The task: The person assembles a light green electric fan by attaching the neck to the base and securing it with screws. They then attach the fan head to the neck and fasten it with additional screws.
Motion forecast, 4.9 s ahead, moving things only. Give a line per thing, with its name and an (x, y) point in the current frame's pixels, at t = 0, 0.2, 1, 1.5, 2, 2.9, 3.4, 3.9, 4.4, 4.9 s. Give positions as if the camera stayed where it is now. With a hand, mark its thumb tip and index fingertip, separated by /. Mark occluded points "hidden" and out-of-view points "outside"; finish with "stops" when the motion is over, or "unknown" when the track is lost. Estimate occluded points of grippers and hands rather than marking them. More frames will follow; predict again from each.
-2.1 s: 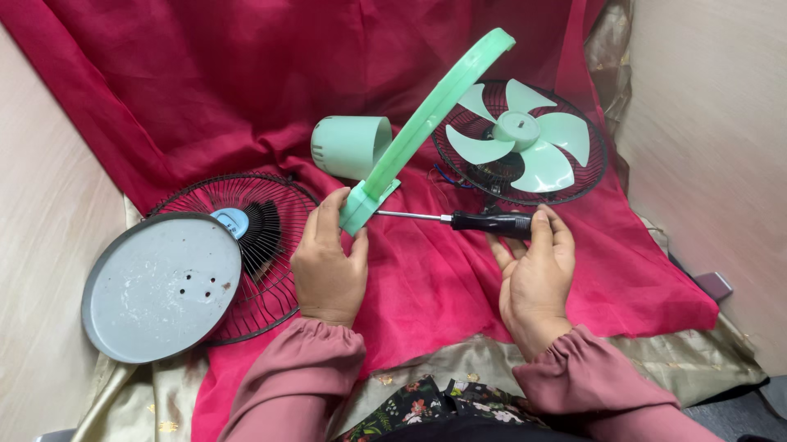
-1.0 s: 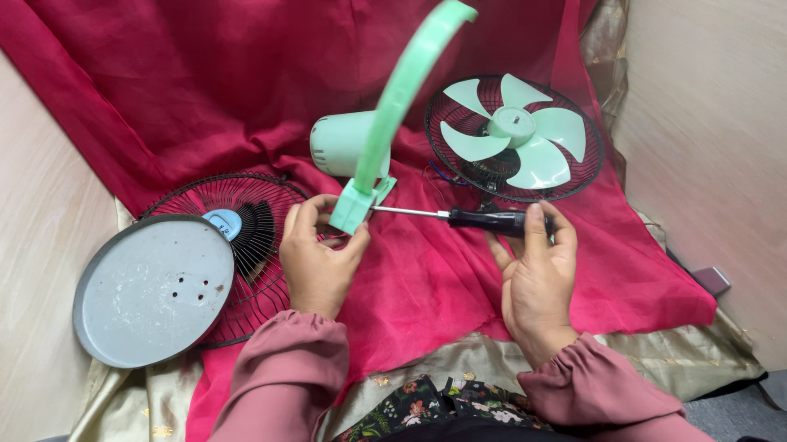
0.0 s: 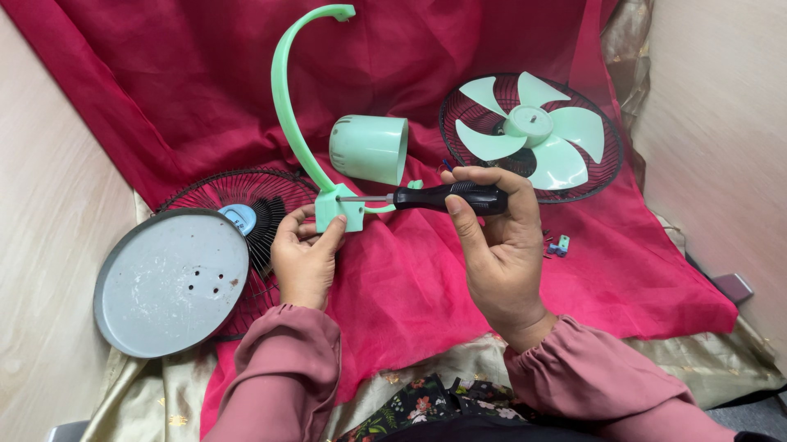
light green curved fan neck bracket: (332, 194) (331, 197) (337, 187) (381, 185) (374, 180) (333, 174) (328, 179) (325, 188) (321, 198) (303, 199)
black-handled screwdriver: (424, 198) (422, 192) (447, 201) (474, 233) (460, 245) (429, 232) (427, 225) (423, 225) (418, 236) (385, 229)
left hand: (339, 218)/(319, 204) (339, 222)/(319, 207) (347, 215)/(321, 197) (385, 215)/(366, 185) (378, 207)/(357, 182) (338, 202)/(319, 179) (333, 208)/(315, 183) (333, 215)/(317, 180) (328, 230)/(310, 194) (314, 229)/(285, 200)
right hand: (453, 208)/(473, 174) (453, 194)/(469, 164) (505, 186)/(502, 174) (523, 235)/(508, 248) (512, 247)/(493, 280) (483, 231)/(454, 232) (463, 238)/(453, 237) (449, 261)/(447, 230) (440, 251)/(429, 234) (407, 255)/(407, 220)

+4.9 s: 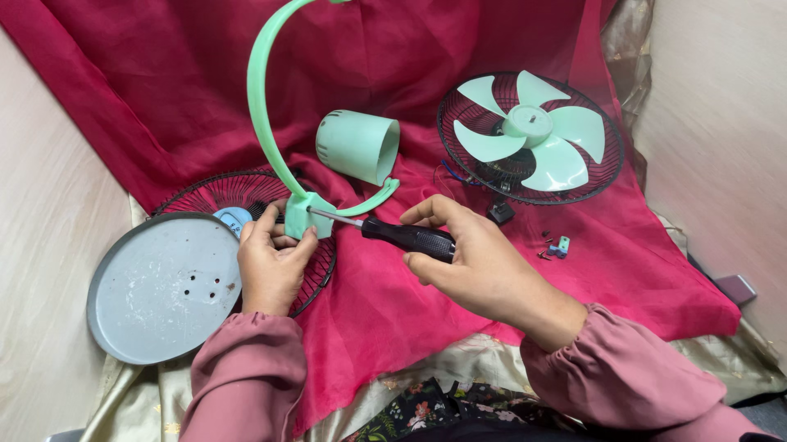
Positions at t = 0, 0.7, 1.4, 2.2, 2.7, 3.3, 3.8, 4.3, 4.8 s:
black-handled screwdriver: (385, 232) (380, 220) (376, 214) (378, 197) (377, 195) (373, 193) (371, 197) (365, 209) (367, 204)
right hand: (408, 258)/(407, 223) (403, 236)/(408, 201) (402, 223)/(395, 201) (417, 218)/(422, 139) (424, 203)/(428, 135) (414, 204)/(423, 143) (407, 209)/(436, 130) (387, 228)/(399, 138) (399, 220)/(398, 154)

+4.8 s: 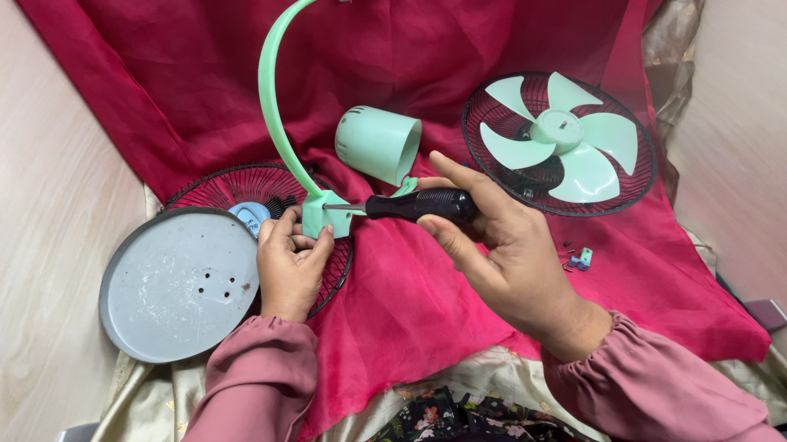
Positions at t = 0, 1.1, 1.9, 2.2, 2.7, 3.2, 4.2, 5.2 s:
black-handled screwdriver: (398, 206) (409, 195) (401, 198) (400, 196) (404, 193) (403, 189) (396, 192) (396, 191)
right hand: (432, 224)/(433, 155) (443, 183)/(439, 139) (427, 196)/(440, 107) (425, 188)/(429, 123) (459, 186)/(453, 116) (447, 185)/(450, 110) (429, 188)/(444, 122) (430, 186)/(443, 113)

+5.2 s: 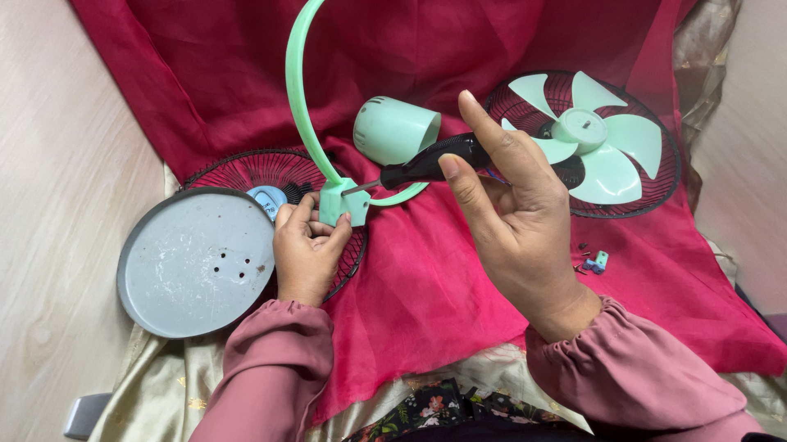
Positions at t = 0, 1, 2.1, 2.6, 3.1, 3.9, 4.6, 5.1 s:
right hand: (449, 166)/(467, 90) (460, 169)/(468, 98) (453, 162)/(475, 99) (464, 169)/(498, 83) (462, 180)/(495, 104) (453, 191)/(483, 121) (434, 203)/(456, 130) (447, 187)/(479, 116)

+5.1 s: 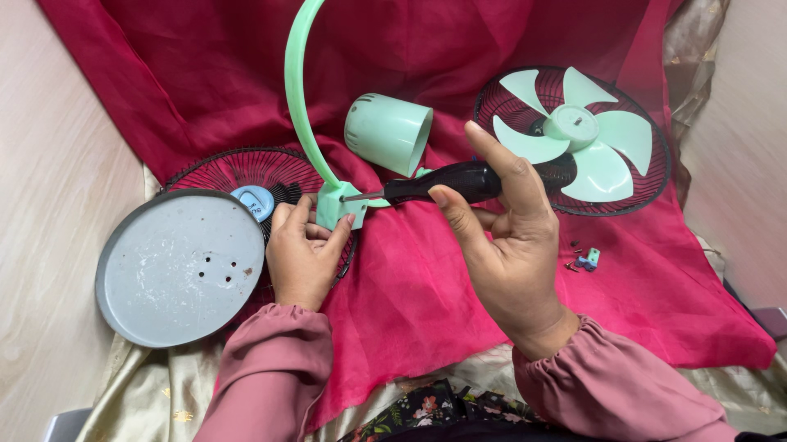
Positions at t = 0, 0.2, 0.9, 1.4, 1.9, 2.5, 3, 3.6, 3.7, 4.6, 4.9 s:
black-handled screwdriver: (419, 188) (418, 190) (417, 184) (421, 179) (412, 184) (410, 188) (403, 187) (403, 183) (402, 185) (399, 180) (409, 180)
right hand: (440, 196)/(471, 126) (445, 195)/(478, 122) (459, 191)/(478, 116) (440, 193)/(475, 117) (430, 201)/(458, 122) (429, 205)/(450, 131) (422, 205)/(447, 120) (431, 184)/(443, 106) (426, 189)/(435, 119) (419, 187)/(416, 117) (453, 184)/(463, 107)

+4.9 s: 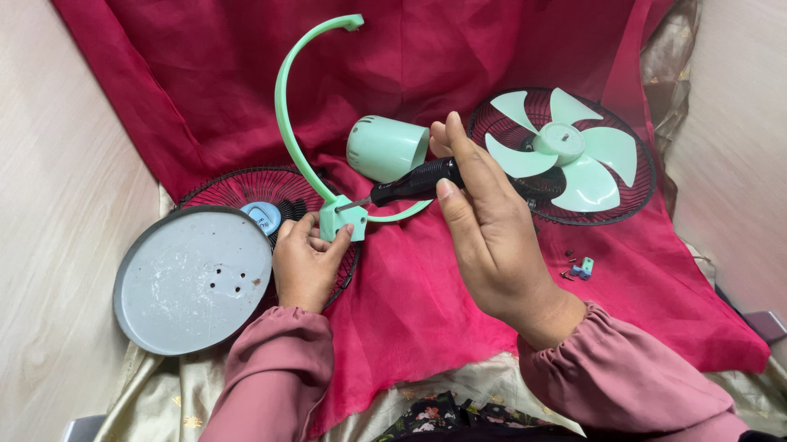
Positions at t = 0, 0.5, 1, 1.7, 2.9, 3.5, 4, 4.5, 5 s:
right hand: (444, 190)/(450, 119) (447, 181)/(457, 109) (432, 182)/(437, 118) (430, 177)/(429, 125) (432, 188)/(435, 127) (441, 186)/(439, 125) (449, 182)/(462, 118) (442, 177)/(446, 116) (434, 178)/(426, 111)

